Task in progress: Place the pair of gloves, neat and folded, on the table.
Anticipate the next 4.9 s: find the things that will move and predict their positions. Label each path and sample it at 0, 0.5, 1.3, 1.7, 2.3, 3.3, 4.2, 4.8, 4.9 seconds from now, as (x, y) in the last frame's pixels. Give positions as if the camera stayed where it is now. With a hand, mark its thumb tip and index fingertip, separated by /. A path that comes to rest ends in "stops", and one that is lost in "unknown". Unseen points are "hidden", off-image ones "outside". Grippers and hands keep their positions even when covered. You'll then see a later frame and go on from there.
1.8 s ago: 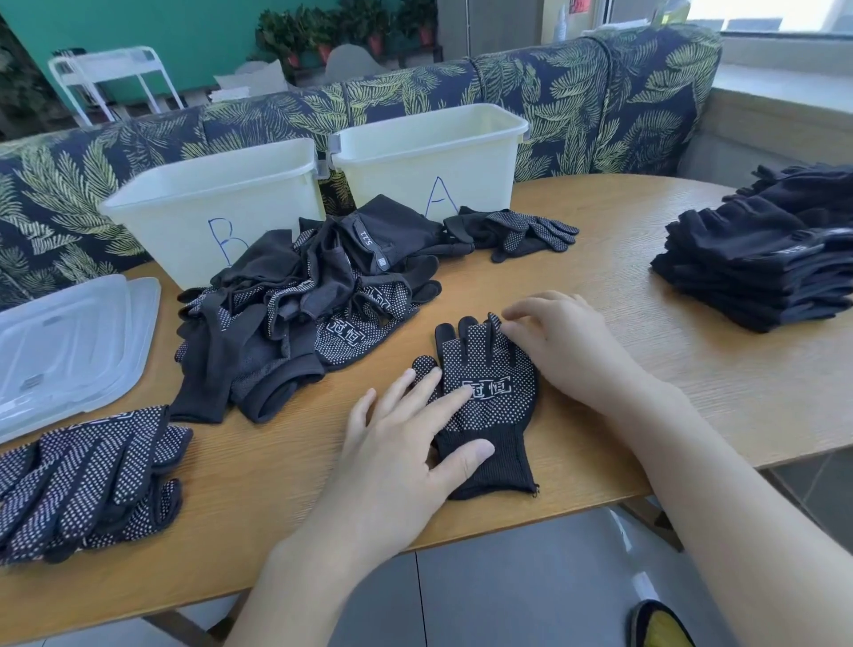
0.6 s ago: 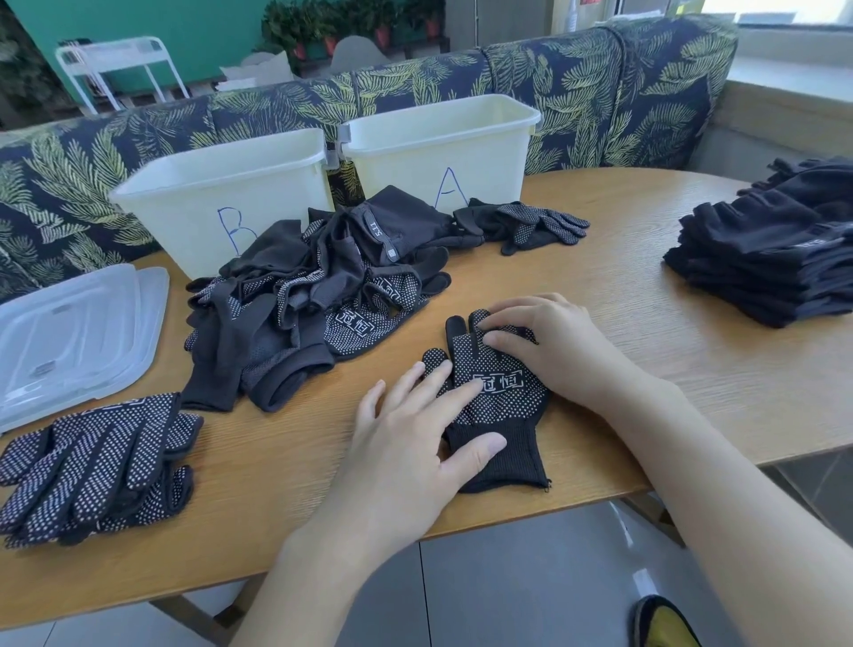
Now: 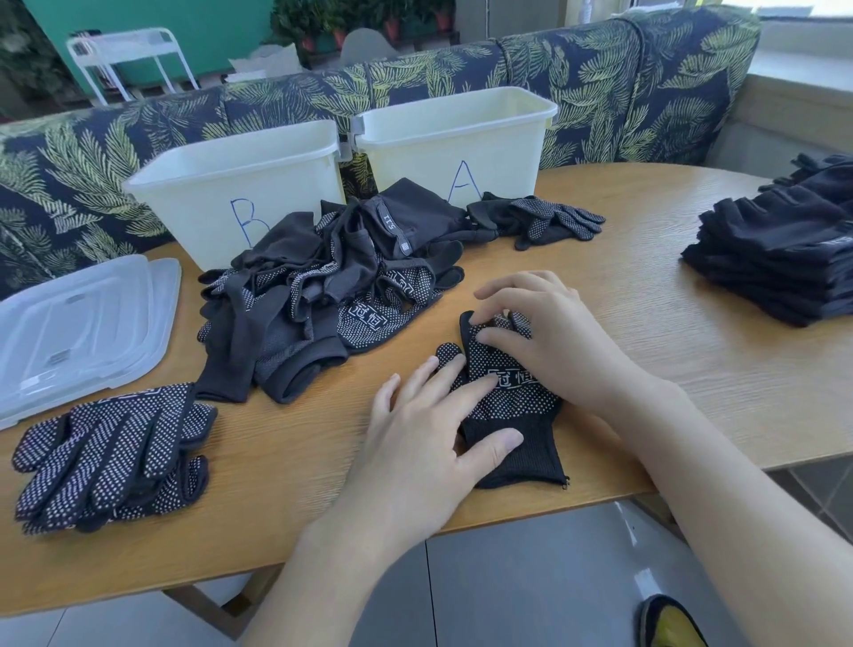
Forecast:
pair of black dotted gloves: (513, 398) (513, 398) (513, 398) (513, 398) (516, 402) (532, 416) (533, 389) stops
left hand: (520, 423)/(501, 363) (520, 424)/(501, 364) (519, 375)/(497, 329) (523, 373)/(490, 327) (491, 449)/(502, 429) (524, 466)/(503, 460) (497, 382)/(494, 359) (518, 415)/(519, 398) (525, 429)/(519, 396)
right hand: (479, 330)/(473, 323) (479, 329)/(474, 323) (509, 356)/(505, 327) (513, 356)/(509, 328) (533, 513)/(524, 454) (565, 449)/(561, 433) (541, 352)/(559, 353) (544, 448)/(534, 409) (542, 444)/(532, 409)

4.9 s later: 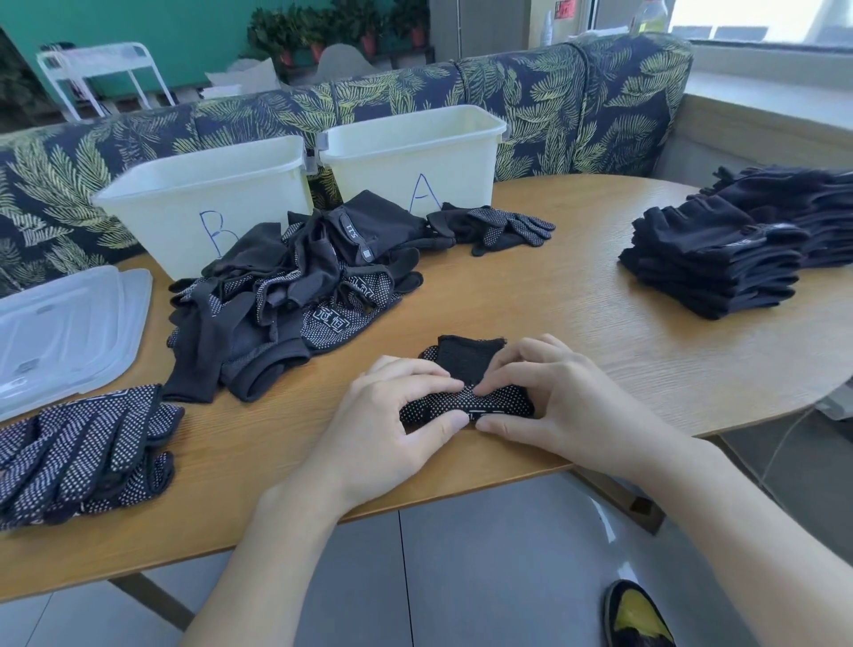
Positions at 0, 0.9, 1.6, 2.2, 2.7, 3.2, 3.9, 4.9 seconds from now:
pair of black dotted gloves: (469, 380) (429, 381) (302, 411) (39, 409) (54, 430) (77, 437) (45, 446) (29, 446)
left hand: (465, 414)/(462, 386) (397, 362)/(401, 349) (267, 413)/(255, 387) outside (4, 435)/outside (11, 433)/(23, 391) (2, 451)/(10, 413) (276, 360)/(260, 334)
right hand: (479, 427)/(473, 397) (455, 364)/(451, 282) (331, 396)/(315, 369) (50, 397)/(36, 359) (59, 422)/(60, 395) (78, 443)/(97, 378) (36, 455)/(64, 398) (375, 384)/(371, 368)

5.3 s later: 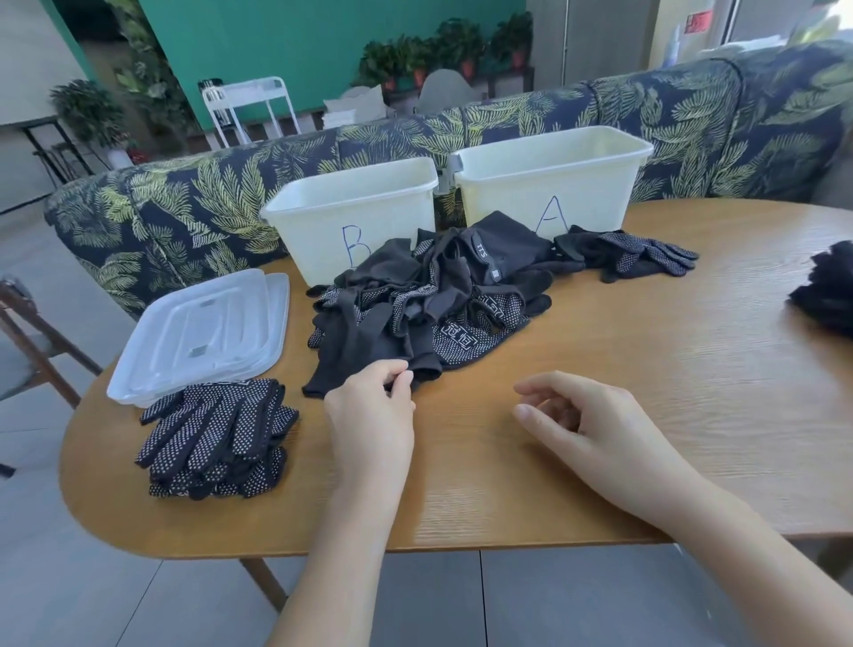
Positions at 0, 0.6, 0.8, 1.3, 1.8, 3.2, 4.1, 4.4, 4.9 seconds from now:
black fingerless glove: (413, 355) (472, 381) (471, 397) (461, 402) (531, 404) (658, 433) stops
black fingerless glove with 5.11 strap: (503, 245) (503, 245) (503, 245) (503, 245) (503, 245) (512, 244) (543, 270) (553, 320) (591, 345)
black long-cuffed glove: (341, 350) (396, 386) (387, 374) (391, 359) (391, 348) hidden (394, 380) stops
left hand: (402, 371)/(406, 362) (484, 417)/(487, 406) (454, 398)/(458, 399) (433, 377)/(418, 372) (429, 358)/(400, 353) (525, 254)/(494, 240) (545, 299)/(548, 262) (566, 355)/(562, 316) (604, 388)/(593, 345)
right hand: (521, 411)/(514, 394) (519, 380)/(510, 369) (510, 386)/(500, 383) (491, 394)/(485, 402) (573, 378)/(586, 408) (609, 401)/(600, 383) (632, 340)/(625, 346) (625, 322)/(623, 315) (626, 319)/(643, 292)

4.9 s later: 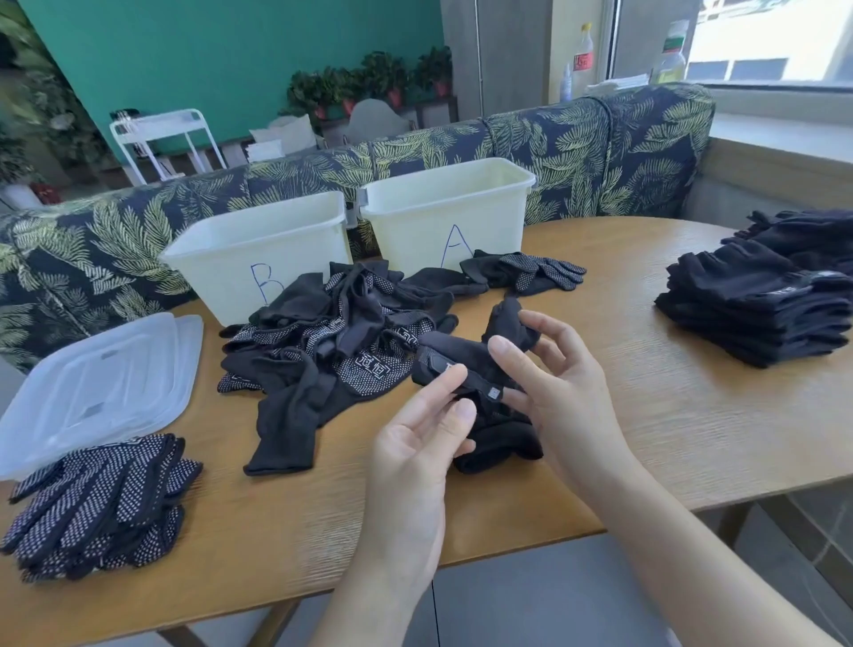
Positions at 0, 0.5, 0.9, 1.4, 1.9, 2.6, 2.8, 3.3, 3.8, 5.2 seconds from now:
black fingerless glove: (496, 446) (496, 446) (496, 446) (496, 446) (496, 446) (496, 446) (496, 446) (496, 446) (496, 446) (492, 513)
black fingerless glove with 5.11 strap: (477, 367) (487, 363) (477, 388) (453, 367) (452, 372) (455, 367) (451, 366) (464, 371) (474, 390) (483, 417)
left hand: (473, 410)/(468, 369) (444, 367)/(438, 348) (453, 389)/(457, 356) (435, 380)/(418, 327) (421, 379)/(426, 325) (421, 381)/(429, 323) (418, 380)/(424, 322) (465, 393)/(437, 334) (485, 410)/(442, 359) (471, 460)/(488, 438)
right hand: (494, 343)/(512, 315) (507, 359)/(514, 308) (501, 386)/(486, 327) (490, 365)/(507, 306) (486, 364)/(465, 353) (516, 337)/(530, 295) (486, 363)/(478, 335) (488, 376)/(493, 332) (489, 397)/(494, 356) (514, 477)/(502, 443)

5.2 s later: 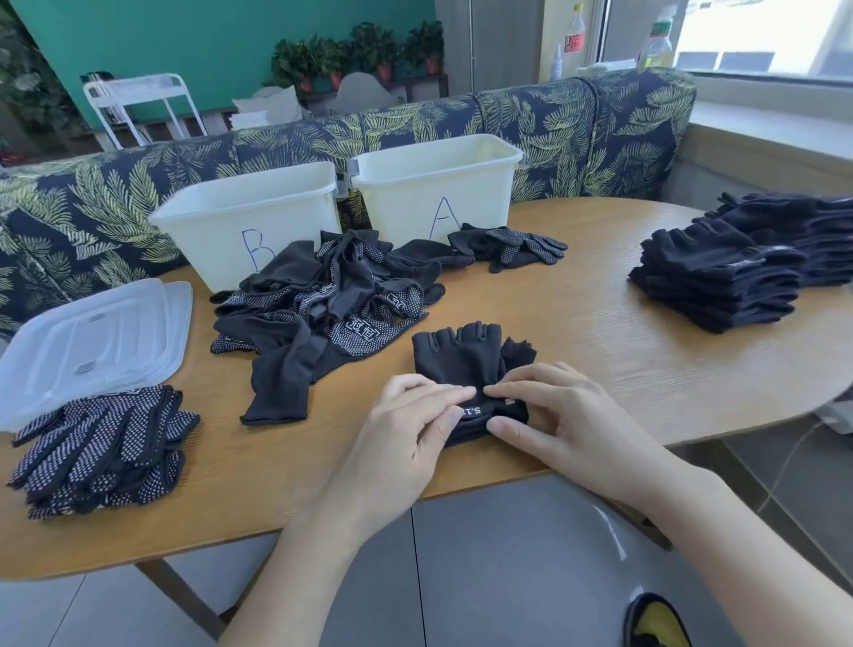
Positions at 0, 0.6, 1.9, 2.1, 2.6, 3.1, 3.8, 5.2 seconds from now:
black fingerless glove: (473, 434) (523, 498) (572, 513) (583, 495) (636, 456) (786, 334) hidden hidden
black fingerless glove with 5.11 strap: (467, 367) (496, 413) (545, 422) (552, 413) (605, 377) (725, 277) (736, 229) (716, 232)
left hand: (455, 406)/(471, 389) (478, 491)/(491, 441) (518, 489)/(518, 443) (533, 459)/(532, 426) (584, 378)/(600, 368) (696, 288)/(703, 237) (731, 231)/(704, 209) (676, 274)/(611, 238)
right hand: (494, 419)/(483, 394) (557, 483)/(546, 428) (577, 427)/(562, 406) (568, 439)/(564, 400) (628, 418)/(622, 345) (768, 306)/(774, 238) (773, 224)/(767, 203) (729, 334)/(790, 312)

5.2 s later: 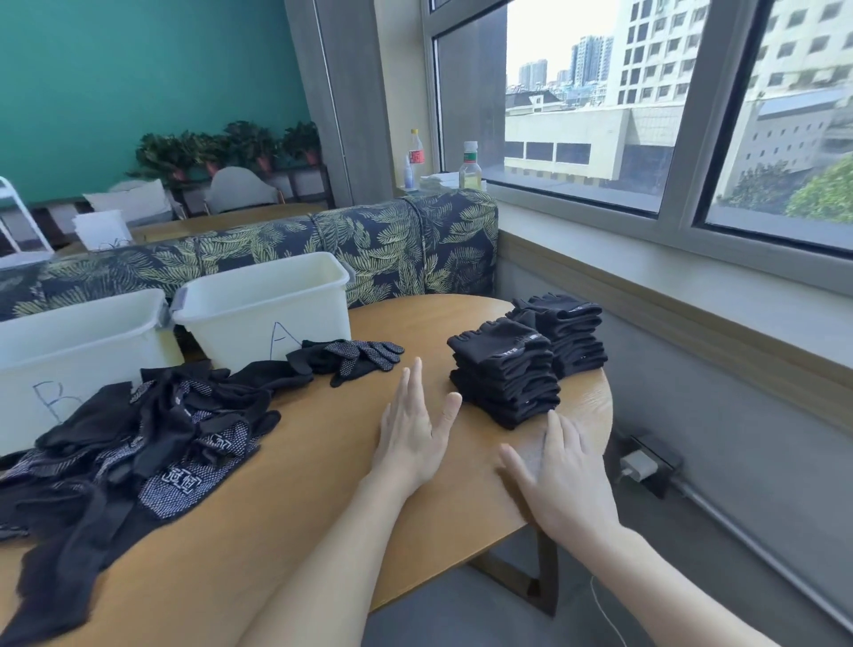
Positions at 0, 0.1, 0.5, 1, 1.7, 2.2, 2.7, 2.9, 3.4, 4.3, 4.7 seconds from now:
black glove with dotted palm: (357, 359) (357, 359) (357, 359) (357, 359) (360, 411) (336, 471) (332, 476) (326, 484) (316, 527) (288, 548) (296, 546)
left hand: (456, 394)/(417, 356) (429, 404)/(389, 365) (341, 419)/(306, 384) (335, 399)/(311, 374) (339, 424)/(313, 393) (306, 486)/(308, 448) (314, 492)/(307, 469) (305, 487)/(300, 473) (281, 488)/(283, 479) (235, 503)/(232, 497) (284, 548)/(280, 523)
right hand: (501, 442)/(553, 406) (486, 466)/(536, 421) (366, 464)/(399, 417) (355, 392)/(374, 372) (355, 469)/(366, 434) (354, 508)/(361, 514) (355, 456)/(351, 446) (358, 446)/(352, 441) (359, 429)/(353, 425) (319, 504)/(326, 474) (308, 545)/(320, 516)

